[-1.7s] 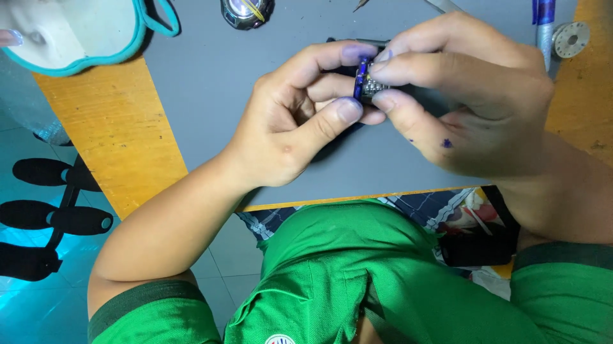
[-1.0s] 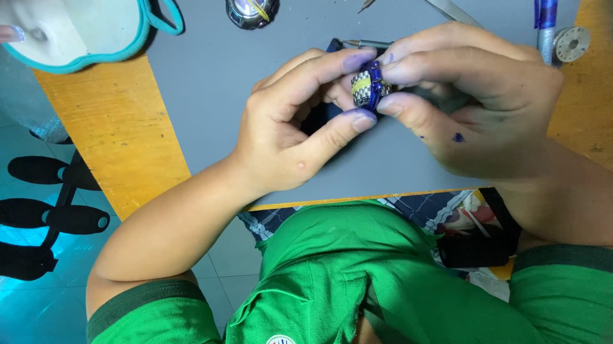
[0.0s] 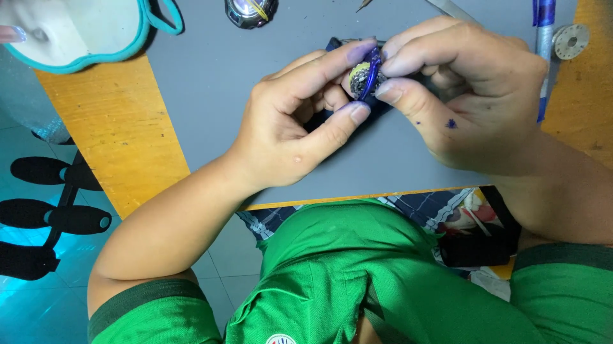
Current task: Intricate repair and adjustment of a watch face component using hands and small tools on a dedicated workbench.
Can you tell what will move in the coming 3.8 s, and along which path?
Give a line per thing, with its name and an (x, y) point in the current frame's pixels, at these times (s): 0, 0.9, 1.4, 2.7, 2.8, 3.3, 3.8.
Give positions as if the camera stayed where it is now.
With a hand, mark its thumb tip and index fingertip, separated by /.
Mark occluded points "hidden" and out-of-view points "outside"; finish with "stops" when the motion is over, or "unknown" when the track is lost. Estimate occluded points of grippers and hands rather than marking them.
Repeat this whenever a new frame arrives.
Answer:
blue watch case with bundled metal strap: (367, 78) (361, 84) (366, 74) (359, 80) (361, 79) (365, 82) (369, 94)
left hand: (366, 108)/(366, 44) (357, 105)/(361, 50) (354, 96)/(367, 55) (357, 103)/(363, 65) (356, 105)/(357, 62) (360, 108)/(360, 59) (366, 118)/(368, 74)
right hand: (376, 77)/(393, 70) (369, 89)/(374, 52) (362, 90)/(383, 45) (361, 98)/(362, 54) (369, 95)/(365, 55) (378, 94)/(382, 59) (380, 109)/(388, 77)

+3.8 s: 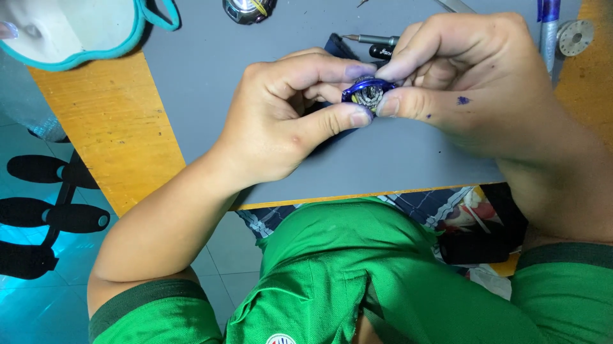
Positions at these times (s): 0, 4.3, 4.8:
blue watch case with bundled metal strap: (369, 94) (338, 49) (339, 52)
left hand: (366, 118)/(368, 73) (346, 73)/(347, 30) (348, 74)/(351, 32)

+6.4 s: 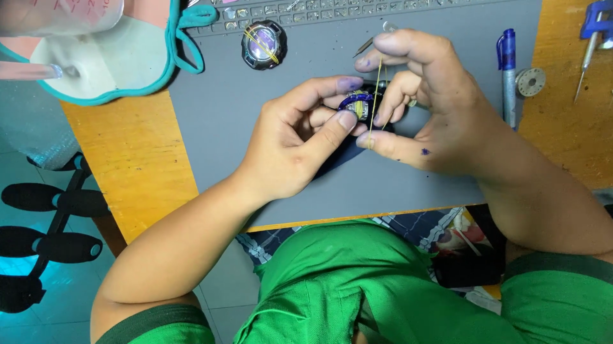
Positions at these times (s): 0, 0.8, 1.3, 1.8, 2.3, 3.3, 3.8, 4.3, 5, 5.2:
blue watch case with bundled metal strap: (358, 106) (365, 119) (355, 114) (323, 74) (324, 77) (339, 97) (339, 97) (331, 91) (349, 117) (361, 138)
yellow rubber band: (374, 100) (368, 126) (352, 123) (326, 112) (322, 122) (330, 132) (331, 130) (323, 132) (341, 112) (363, 133)
left hand: (349, 119)/(356, 84) (358, 133)/(373, 93) (342, 126)/(353, 89) (304, 88)/(315, 47) (304, 85)/(316, 50) (334, 110)/(340, 86) (334, 111)/(339, 82) (329, 101)/(328, 83) (342, 125)/(353, 108) (355, 149)/(366, 127)
right hand: (364, 144)/(385, 47) (358, 156)/(367, 69) (354, 143)/(366, 88) (356, 136)/(351, 128) (364, 141)/(366, 155) (367, 136)/(371, 146) (365, 137)/(366, 141) (358, 142)/(363, 158) (378, 112)/(385, 124) (395, 94)/(392, 109)

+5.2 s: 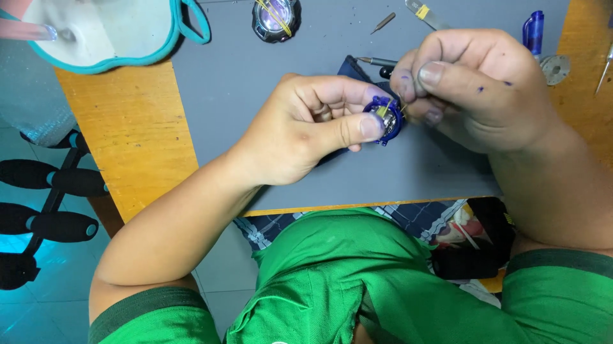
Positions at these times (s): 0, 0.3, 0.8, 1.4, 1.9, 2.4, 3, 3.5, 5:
blue watch case with bundled metal strap: (383, 119) (387, 130) (385, 117) (376, 97) (382, 91) (365, 71) (372, 81) (394, 130) (374, 85)
yellow rubber band: (399, 108) (403, 110) (404, 101) (386, 107) (389, 100) (365, 99) (371, 105) (407, 103) (380, 104)
left hand: (377, 131)/(388, 108) (386, 147)/(390, 118) (389, 132)/(383, 103) (381, 113)/(370, 80) (380, 110)/(375, 72) (353, 86)/(355, 61) (357, 94)/(369, 70) (380, 140)/(395, 112) (365, 102)/(362, 67)
right hand: (423, 73)/(418, 89) (424, 67)/(417, 88) (430, 82)/(425, 111) (402, 115)/(395, 121) (404, 108)/(399, 114) (372, 122)/(372, 110) (389, 97)/(397, 80) (439, 76)/(427, 22) (386, 121)/(400, 136)

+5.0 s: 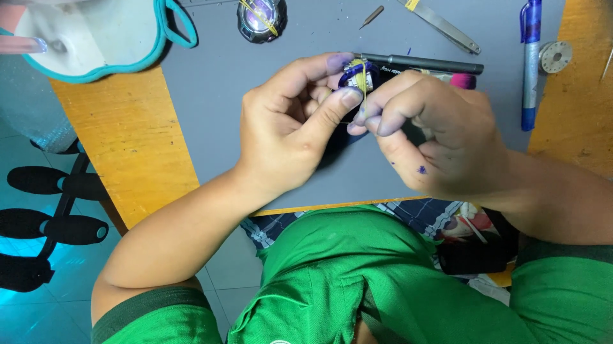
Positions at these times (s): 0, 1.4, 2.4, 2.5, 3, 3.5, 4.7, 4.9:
blue watch case with bundled metal strap: (359, 78) (378, 138) (373, 102) (369, 97) (352, 73) (342, 65) (376, 131) (378, 139)
yellow rubber band: (364, 97) (391, 123) (386, 104) (382, 99) (356, 96) (341, 85) (385, 121) (388, 128)
left hand: (351, 96)/(346, 60) (364, 148)/(381, 118) (371, 119)/(371, 87) (368, 110)/(367, 79) (345, 86)/(338, 53) (319, 74)/(330, 55) (367, 142)/(376, 116) (374, 153)/(381, 126)
right hand: (373, 115)/(385, 131) (426, 95)/(427, 47) (414, 114)/(445, 108) (405, 113)/(437, 113) (368, 132)/(377, 135) (352, 118)/(372, 97) (416, 107)/(407, 29) (402, 124)/(421, 78)

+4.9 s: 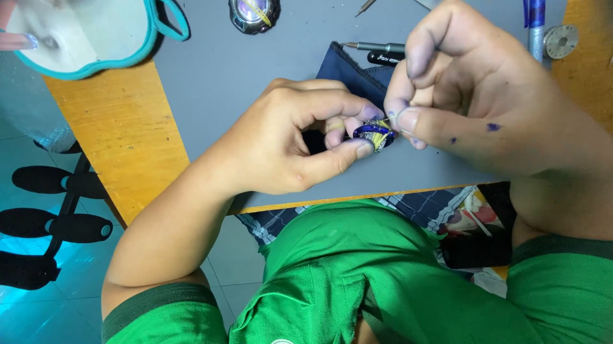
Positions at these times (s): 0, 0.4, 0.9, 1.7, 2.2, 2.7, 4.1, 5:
blue watch case with bundled metal strap: (374, 134) (366, 125) (365, 108) (366, 106) (371, 113) (374, 133) (339, 58) (281, 14)
yellow rubber band: (384, 122) (379, 116) (377, 103) (379, 101) (380, 104) (385, 128) (341, 88) (272, 16)
left hand: (370, 148)/(378, 120) (363, 138)/(371, 108) (361, 126)/(360, 91) (358, 124)/(358, 89) (363, 132)/(368, 94) (368, 143)/(377, 116) (328, 76)/(323, 40) (256, 31)/outside
right hand: (398, 118)/(417, 70) (392, 126)/(424, 102) (384, 106)/(417, 116) (417, 88)/(408, 113) (415, 93)/(408, 72) (459, 72)/outside (374, 171)/(390, 127) (345, 109)/(348, 85)

